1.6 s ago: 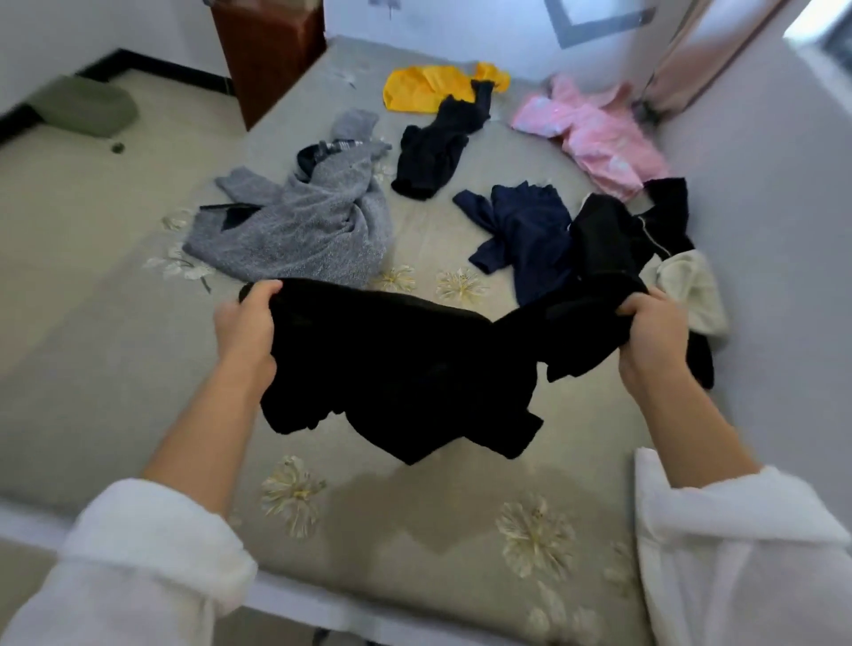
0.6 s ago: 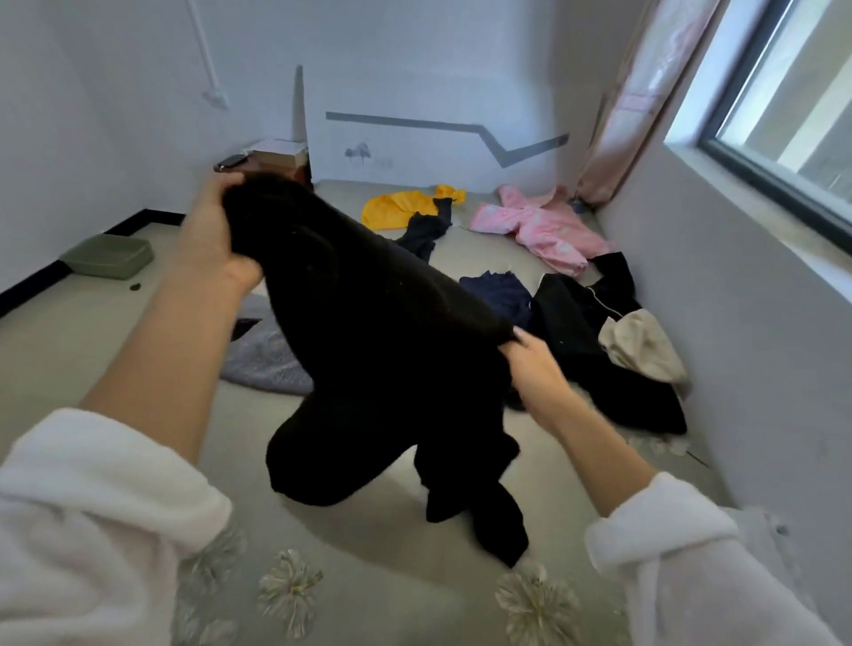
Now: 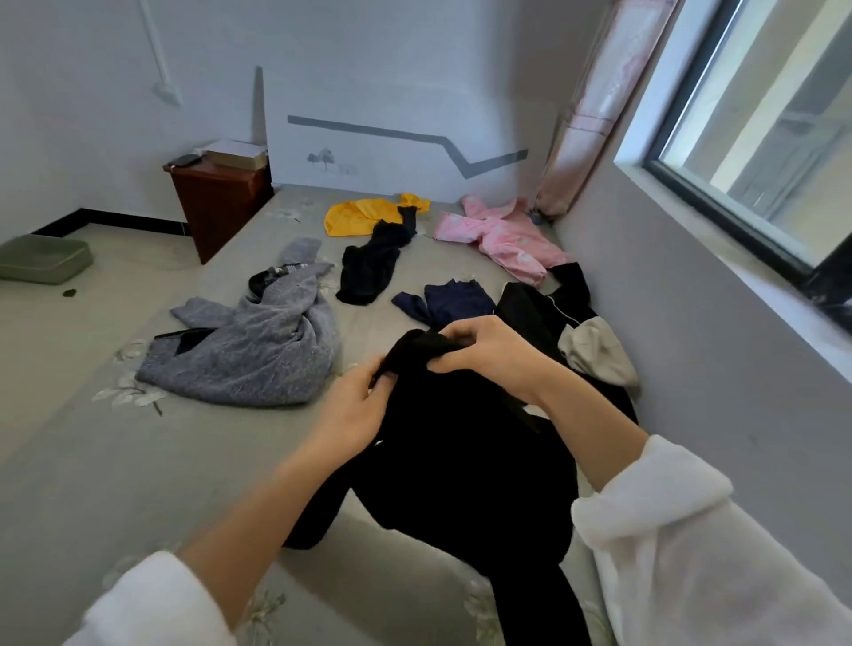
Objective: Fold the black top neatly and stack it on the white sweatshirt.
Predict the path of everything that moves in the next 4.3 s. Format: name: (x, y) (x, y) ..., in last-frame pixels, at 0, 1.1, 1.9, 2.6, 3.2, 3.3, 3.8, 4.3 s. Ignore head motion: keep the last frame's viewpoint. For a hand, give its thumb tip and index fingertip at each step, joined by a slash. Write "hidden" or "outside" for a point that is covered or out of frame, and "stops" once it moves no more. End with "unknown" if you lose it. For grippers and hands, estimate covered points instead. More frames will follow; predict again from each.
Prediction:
black long-sleeved top: (459, 466) (410, 413) (446, 294) (409, 476) (409, 501) (406, 503) (409, 499) (431, 495)
left hand: (388, 367)/(406, 362) (239, 348)/(283, 326) (306, 238)/(321, 221) (273, 594)/(283, 572) outside outside (515, 611)/(492, 557) (528, 638)/(496, 564)
right hand: (431, 368)/(429, 355) (594, 380)/(563, 360) (629, 279)/(610, 260) (542, 593)/(536, 567) outside outside (574, 563)/(570, 560) (596, 473)/(590, 470)

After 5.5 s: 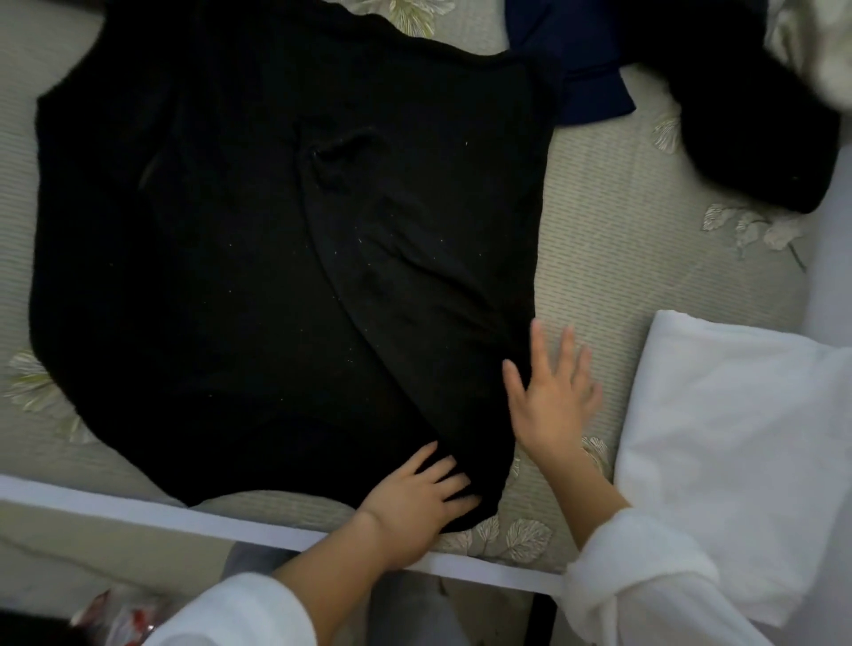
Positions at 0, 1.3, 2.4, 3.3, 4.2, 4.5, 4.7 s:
black long-sleeved top: (339, 260) (282, 230) (291, 230) (310, 223) (327, 260) (325, 259) (320, 267)
left hand: (449, 513)/(486, 480) outside/(7, 273) (157, 385)/(195, 330) (169, 384)/(180, 303) (181, 442)/(223, 370) (197, 415)/(219, 353) (171, 468)/(189, 395)
right hand: (509, 361)/(542, 322) (152, 393)/(200, 287) (190, 280)/(249, 230) (190, 185)/(198, 179) (462, 249)/(500, 264) (329, 362)/(346, 298) (389, 425)/(410, 364)

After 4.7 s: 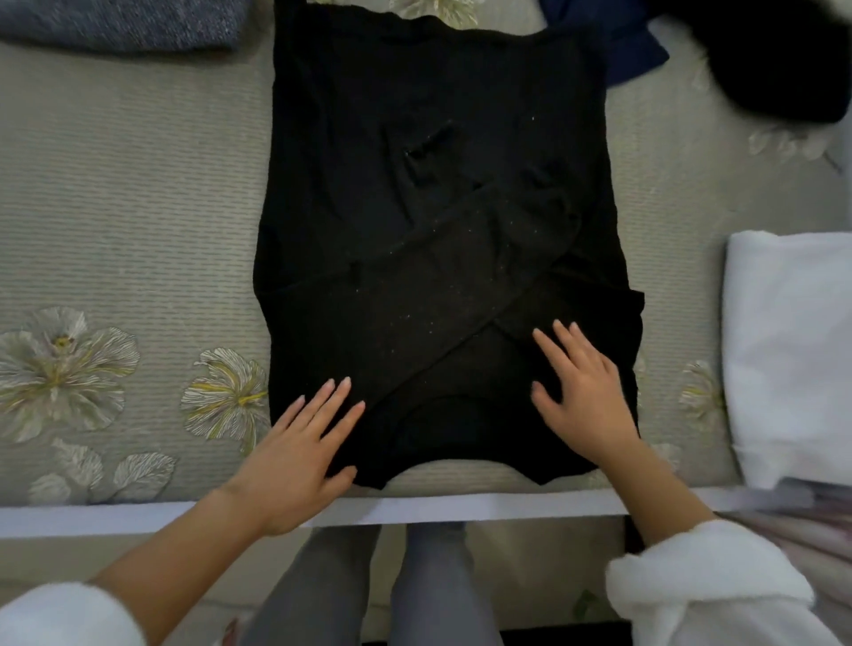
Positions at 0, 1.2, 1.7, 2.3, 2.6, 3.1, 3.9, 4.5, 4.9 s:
black long-sleeved top: (446, 253) (475, 386) (445, 283) (438, 280) (440, 275) (446, 273) (370, 245) (343, 281) (354, 303)
left hand: (358, 459)/(358, 391) (335, 504)/(374, 505) (312, 191)/(331, 181) (406, 320)/(383, 276) (435, 308)/(395, 267) (484, 324)/(449, 280) (246, 314)/(289, 291) (265, 356)/(240, 345) (317, 373)/(280, 371)
right hand: (532, 382)/(539, 324) (663, 482)/(666, 490) (610, 209)/(605, 197) (518, 300)/(522, 260) (546, 313)/(551, 272) (594, 315)/(598, 304) (278, 268)/(287, 224) (398, 328)/(401, 309) (409, 340)/(430, 347)

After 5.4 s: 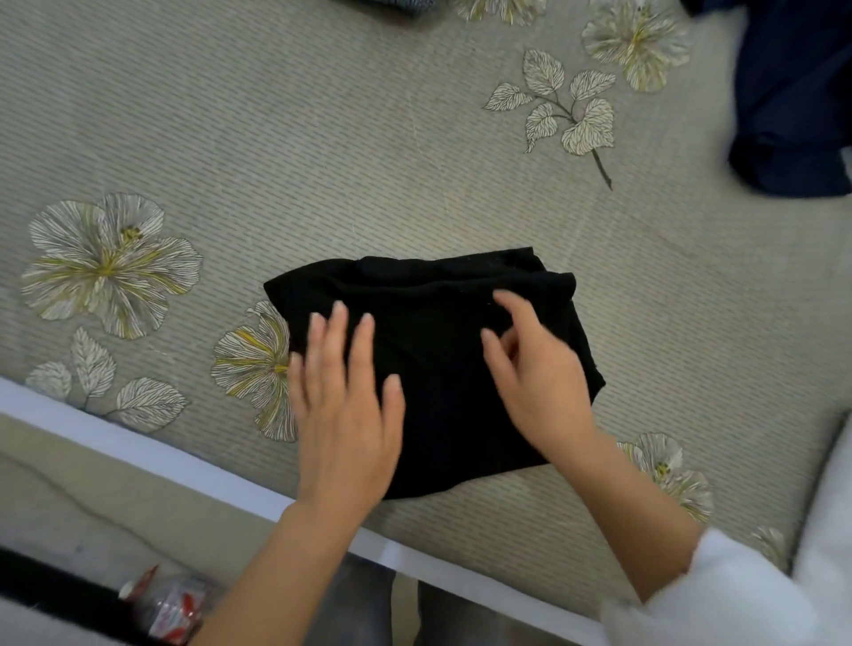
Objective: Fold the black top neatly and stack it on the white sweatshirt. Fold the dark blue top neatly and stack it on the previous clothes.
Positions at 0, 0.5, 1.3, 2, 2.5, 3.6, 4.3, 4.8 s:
black long-sleeved top: (439, 373) (441, 373) (431, 368) (650, 507) outside outside outside outside
dark blue turtleneck top: (792, 80) (792, 80) (792, 80) (792, 80) (792, 80) (792, 80) (792, 80) outside
left hand: (389, 372)/(359, 315) (388, 363)/(349, 308) (328, 391)/(298, 361) (626, 490)/(593, 408) outside outside (675, 226)/(663, 183) (658, 214)/(646, 174)
right hand: (483, 330)/(490, 293) (486, 253)/(496, 235) (540, 349)/(560, 332) outside outside outside (826, 304)/(812, 291) (752, 137)/(753, 120)

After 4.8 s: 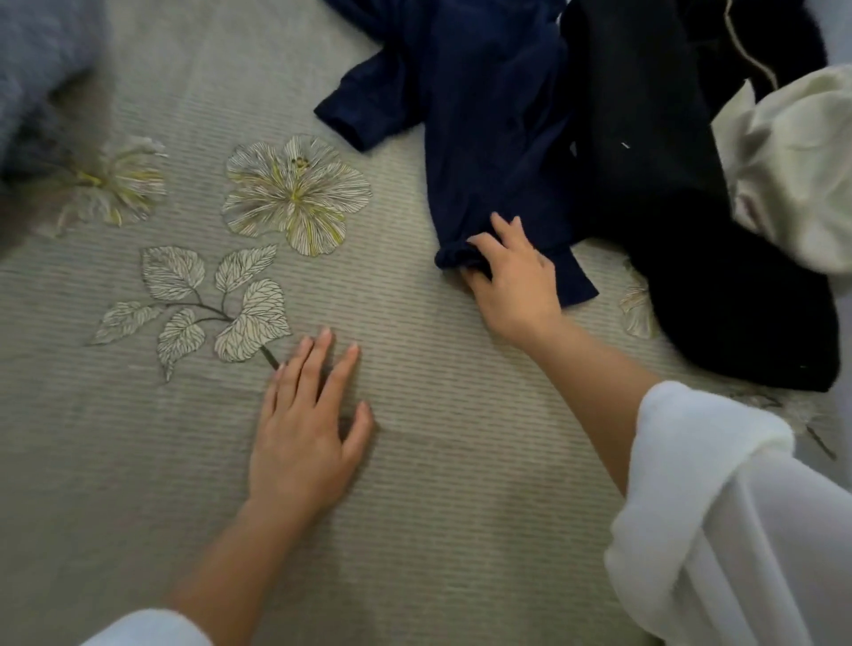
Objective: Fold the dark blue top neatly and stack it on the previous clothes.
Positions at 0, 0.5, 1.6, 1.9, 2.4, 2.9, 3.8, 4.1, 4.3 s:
dark blue turtleneck top: (495, 107) (437, 281) outside outside hidden hidden hidden hidden hidden
left hand: (364, 404)/(351, 347) (333, 389)/(340, 355) (217, 602)/(225, 524) outside unknown
right hand: (463, 269)/(463, 245) (407, 515)/(410, 495) outside/(420, 622) outside unknown

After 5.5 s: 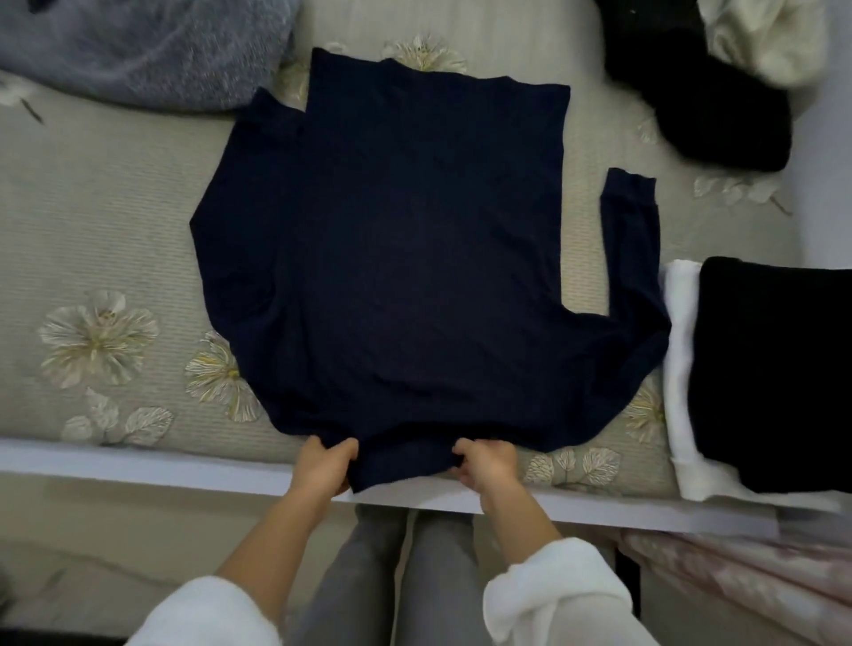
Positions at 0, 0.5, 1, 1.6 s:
dark blue turtleneck top: (429, 260) (432, 266) (425, 273) (440, 278)
left hand: (354, 452)/(346, 450) (373, 446)/(351, 416) (545, 407)/(533, 356) (546, 409)/(532, 357)
right hand: (452, 453)/(461, 451) (581, 444)/(579, 447) (638, 310)/(669, 291) (763, 264)/(754, 247)

